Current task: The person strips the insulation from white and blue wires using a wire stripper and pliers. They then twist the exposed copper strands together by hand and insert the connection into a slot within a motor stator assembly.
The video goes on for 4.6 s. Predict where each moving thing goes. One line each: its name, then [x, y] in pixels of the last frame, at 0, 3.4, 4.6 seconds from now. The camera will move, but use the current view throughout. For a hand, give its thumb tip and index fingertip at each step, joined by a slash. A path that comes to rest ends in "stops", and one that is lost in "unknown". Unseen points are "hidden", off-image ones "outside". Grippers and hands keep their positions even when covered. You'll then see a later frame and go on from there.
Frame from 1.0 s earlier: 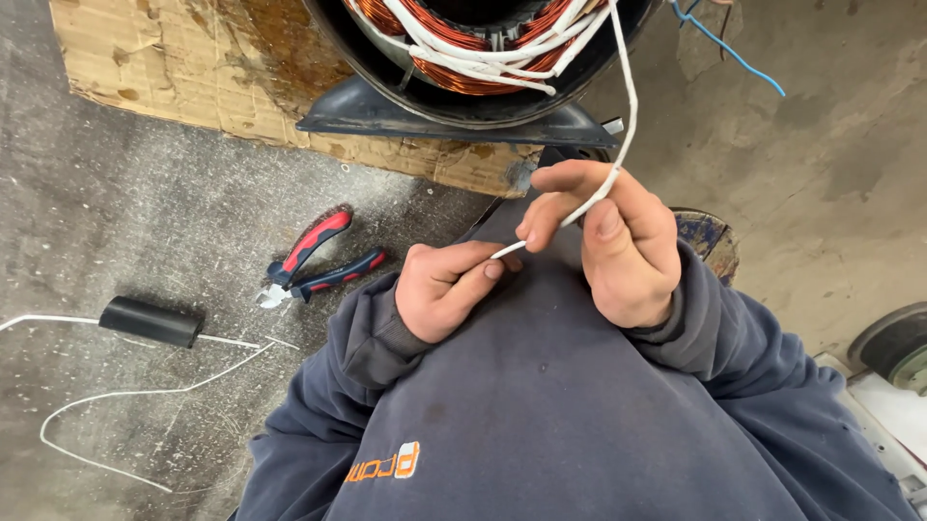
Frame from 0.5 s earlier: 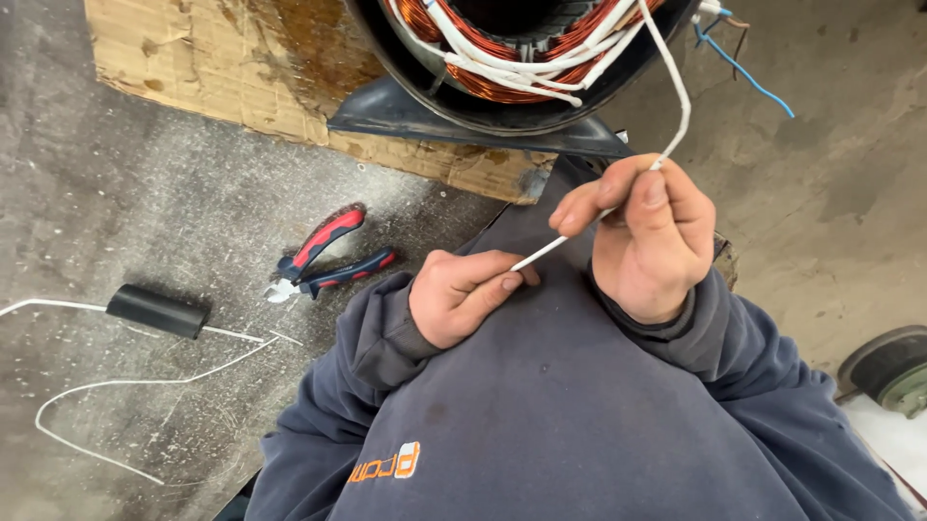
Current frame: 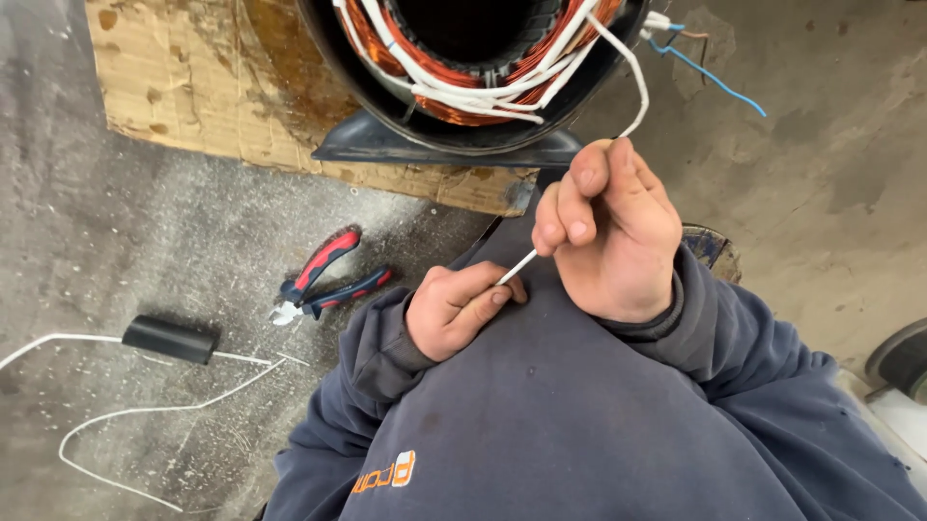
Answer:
white-sleeved copper lead wire: [539, 252] [433, 263] [437, 266]
left hand: [506, 290]/[517, 295] [444, 277]/[432, 260] [446, 277]/[436, 260]
right hand: [638, 144]/[595, 192] [847, 16]/[787, 44] [450, 206]/[416, 182]

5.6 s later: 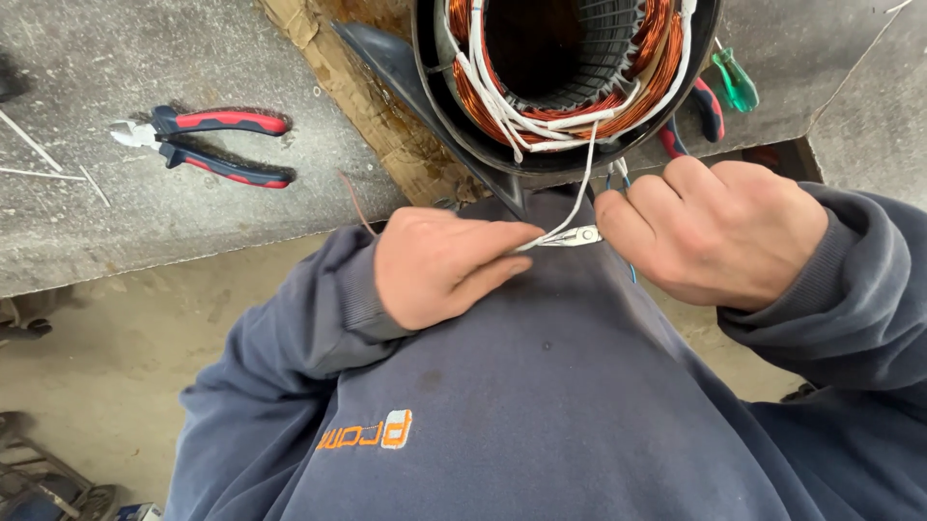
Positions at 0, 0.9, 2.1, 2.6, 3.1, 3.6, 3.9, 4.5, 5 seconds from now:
white-sleeved copper lead wire: [521, 246] [477, 289] [483, 287] [486, 286] [487, 275] [467, 243] [463, 241] [452, 241] [472, 212]
small metal needle-nose pliers: [587, 234] [596, 245] [609, 237] [616, 242] [608, 226] [576, 189] [569, 189] [560, 181] [803, 135]
left hand: [517, 267]/[523, 238] [403, 332]/[399, 304] [409, 333]/[393, 313] [407, 330]/[394, 311] [402, 325]/[392, 312] [390, 314]/[382, 304] [384, 312]/[380, 302] [382, 312]/[376, 304] [410, 261]/[410, 217]
right hand: [641, 198]/[656, 205] [628, 209]/[628, 211] [639, 204]/[641, 206] [639, 225]/[633, 213] [656, 209]/[634, 201] [621, 218]/[632, 195] [612, 224]/[615, 199] [602, 215]/[596, 185] [798, 149]/[816, 143]

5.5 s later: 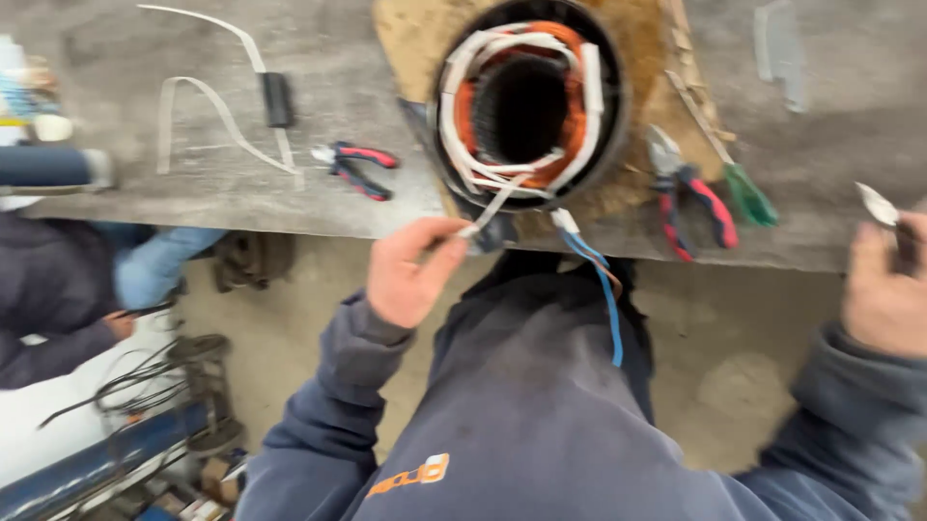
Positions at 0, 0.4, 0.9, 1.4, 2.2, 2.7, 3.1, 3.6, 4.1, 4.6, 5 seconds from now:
white-sleeved copper lead wire: [475, 226] [459, 210] [423, 208] [414, 195] [356, 127] [314, 144] [374, 159] stops
small metal needle-nose pliers: [895, 229] [849, 257] [845, 258] [774, 176] stops
left hand: [460, 247]/[464, 226] [449, 220]/[444, 215] [407, 216]/[411, 203] [380, 205]/[401, 191] [336, 157]/[336, 157] [300, 132]/[281, 115] [358, 140]/[338, 118] [383, 93]/[376, 89] [386, 93]/[394, 90] [393, 90]/[398, 90] [389, 93]/[399, 98]
right hand: [867, 244]/[880, 239] [830, 258]/[854, 250] [826, 270]/[852, 263] [587, 231]/[588, 206] [399, 196]/[385, 188] [355, 149]/[349, 132] [378, 84]/[346, 60] [400, 50]/[374, 39] [397, 68]/[387, 61] [402, 75]/[394, 64] [403, 59]/[388, 54]

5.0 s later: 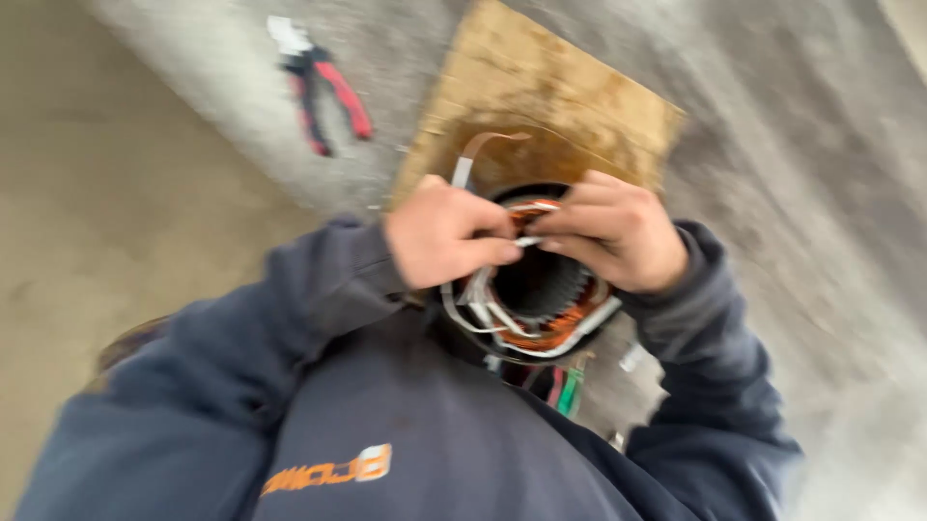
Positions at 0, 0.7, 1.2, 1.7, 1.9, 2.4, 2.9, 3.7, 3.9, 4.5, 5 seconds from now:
left hand: [511, 256]/[503, 247] [506, 227]/[500, 239] [502, 232]/[500, 234] [523, 253]/[518, 250] [510, 258]/[510, 246] [525, 227]/[522, 237] [533, 223]/[524, 241] [512, 272]/[536, 234] [500, 271]/[524, 236] [493, 254]/[507, 231] [491, 274]/[513, 212]
right hand: [548, 245]/[541, 227] [533, 231]/[529, 216] [537, 214]/[530, 202] [544, 241]/[540, 230] [545, 238]/[541, 227] [552, 218]/[550, 213] [555, 227]/[556, 219] [548, 245]/[546, 227] [573, 243]/[553, 226] [552, 250]/[542, 237] [565, 233]/[561, 211]

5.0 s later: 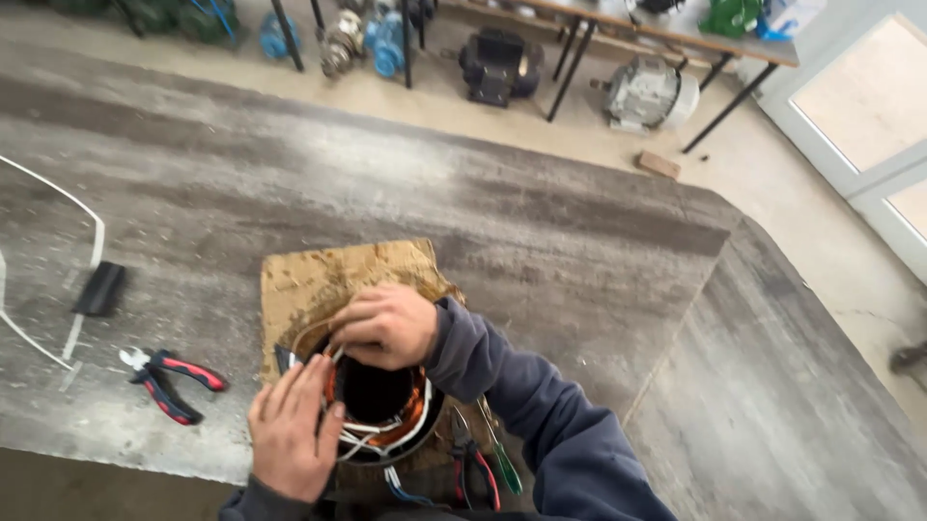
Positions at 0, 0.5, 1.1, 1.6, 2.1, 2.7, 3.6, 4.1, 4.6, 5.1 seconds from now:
motor stator with copper windings in black housing: [374, 394] [374, 394] [374, 394] [374, 394] [374, 394] [374, 394] [374, 394] [374, 394] [374, 394] [341, 409]
black cylindrical capacitor: [100, 288] [100, 288] [100, 288] [100, 288] [100, 288] [100, 288] outside [61, 298] [105, 305] [146, 312]
left hand: [337, 404]/[322, 358] [336, 389]/[317, 342] [329, 398]/[307, 350] [8, 407]/[24, 393] outside/[67, 443] outside [33, 320]/[3, 286] [91, 303]/[75, 271] [134, 321]/[106, 286] [241, 411]/[250, 372]
right hand: [354, 347]/[337, 337] [619, 291]/[613, 229] [680, 329]/[655, 300] [488, 468]/[457, 449] outside outside [436, 496]/[450, 451] [430, 459]/[451, 433] [438, 450]/[452, 434] [400, 441]/[420, 406]

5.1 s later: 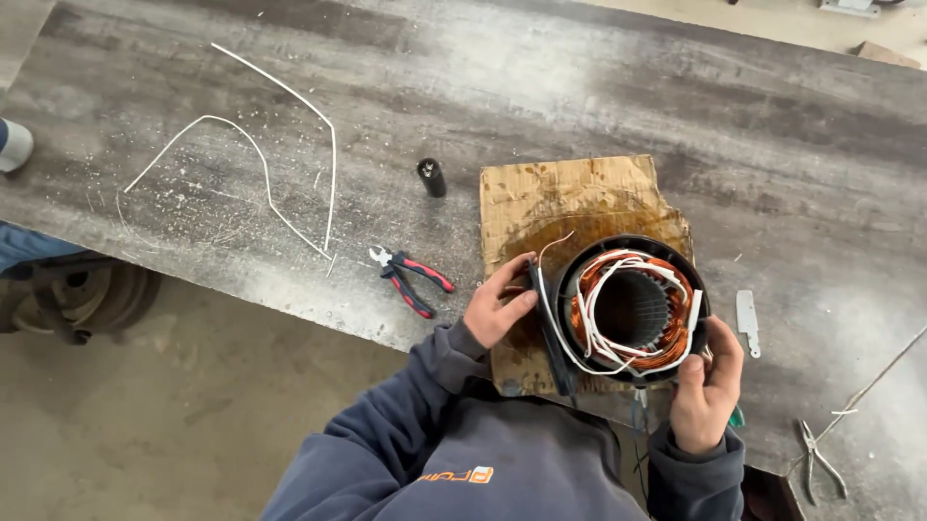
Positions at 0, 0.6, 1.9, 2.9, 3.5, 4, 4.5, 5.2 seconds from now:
motor stator with copper windings in black housing: [629, 310] [634, 305] [578, 320] [614, 319] [630, 305] stops
white-sleeved copper lead wire: [555, 326] [555, 326] [555, 326] [555, 326] [625, 342] [584, 326] [575, 313] [616, 310]
left hand: [530, 293]/[530, 256] [509, 287]/[506, 241] [499, 349]/[497, 299] [519, 371]/[521, 297] [555, 328]/[564, 289] [533, 313]/[530, 281] [509, 327]/[496, 318] [553, 307]/[554, 270]
right hand: [695, 355]/[719, 324] [688, 355]/[746, 329] [685, 350]/[668, 282] outside/[726, 517] [688, 429]/[708, 417] [621, 375]/[631, 362] [627, 365]/[634, 354] [708, 406]/[720, 402]

